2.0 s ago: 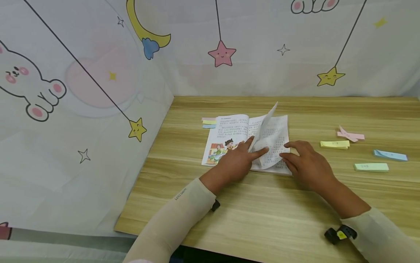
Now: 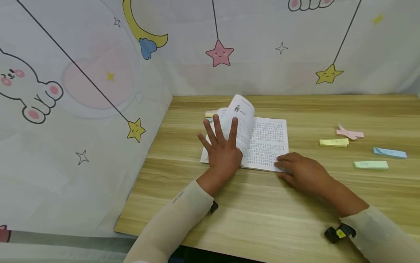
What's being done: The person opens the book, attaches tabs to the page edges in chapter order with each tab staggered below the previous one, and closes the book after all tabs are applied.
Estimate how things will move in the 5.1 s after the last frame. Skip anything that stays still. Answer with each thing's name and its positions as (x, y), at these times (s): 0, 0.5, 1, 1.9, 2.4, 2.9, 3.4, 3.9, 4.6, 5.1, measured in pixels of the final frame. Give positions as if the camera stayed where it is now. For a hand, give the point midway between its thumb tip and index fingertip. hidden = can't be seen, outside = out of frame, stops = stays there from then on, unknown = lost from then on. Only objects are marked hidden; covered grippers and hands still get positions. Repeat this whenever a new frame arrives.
green sticky tab: (371, 164) (371, 164) (371, 164) (359, 164) (358, 164) (333, 151) (289, 135) (282, 132) stops
left hand: (231, 134) (240, 156) (248, 164) stops
right hand: (273, 170) (273, 169) (289, 165) (357, 164) (358, 166) (329, 153) (287, 134) (280, 132) stops

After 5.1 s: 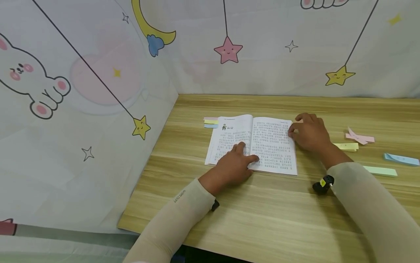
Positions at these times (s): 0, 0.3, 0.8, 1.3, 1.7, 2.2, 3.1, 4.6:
green sticky tab: (290, 135) (290, 136) (216, 131) stops
left hand: (251, 164) (252, 164) (254, 165) (250, 152) (240, 139) (256, 164) (256, 155) (257, 154)
right hand: (285, 133) (286, 137) (304, 156) (285, 168) (282, 169) (284, 166) (284, 161) (285, 161)

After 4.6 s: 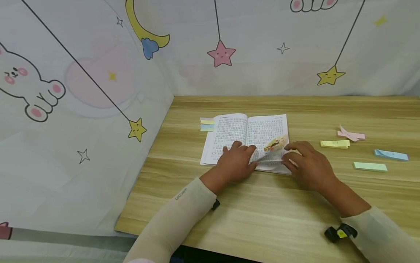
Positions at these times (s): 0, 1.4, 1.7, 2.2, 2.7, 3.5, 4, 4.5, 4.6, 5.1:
left hand: (251, 153) (251, 155) (246, 154) (255, 144) (255, 156) (255, 152) (249, 145) (255, 158) (254, 158) (257, 153)

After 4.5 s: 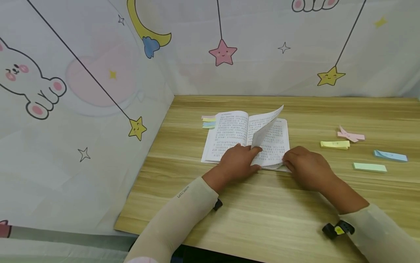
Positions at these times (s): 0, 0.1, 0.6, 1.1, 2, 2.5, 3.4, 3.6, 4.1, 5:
pink sticky tab: (349, 135) (349, 135) (349, 135) (349, 135) (349, 135) hidden hidden (324, 126) (287, 133) (286, 135)
left hand: (255, 158) (255, 157) (257, 153) (243, 136) (247, 160) stops
right hand: (280, 163) (280, 161) (280, 160) (274, 165) (276, 168) (330, 124) (332, 126) (316, 124) (283, 133) (279, 135)

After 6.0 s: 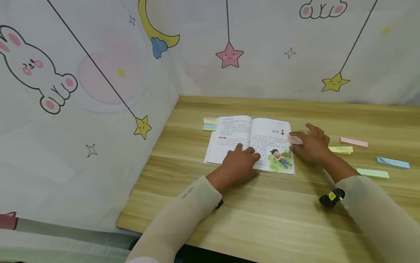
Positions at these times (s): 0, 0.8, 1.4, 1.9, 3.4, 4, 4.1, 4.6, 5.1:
pink sticky tab: (295, 140) (221, 130) stops
left hand: (254, 164) (251, 156) (240, 138) (254, 164) (258, 148) (258, 153) (257, 147) (254, 143) (261, 158)
right hand: (285, 139) (284, 166) (279, 167) (281, 162) (281, 161) (282, 162) (279, 165) (281, 166) (284, 163)

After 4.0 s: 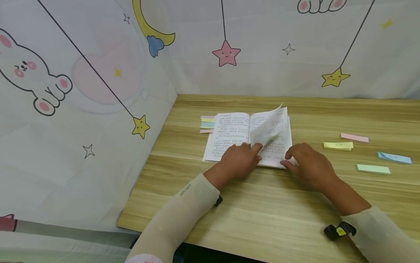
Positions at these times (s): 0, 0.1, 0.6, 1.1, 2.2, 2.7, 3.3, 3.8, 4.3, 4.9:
left hand: (256, 151) (254, 145) (252, 141) (259, 156) (258, 153) (260, 154) (260, 148) (264, 155) (259, 149) (260, 151)

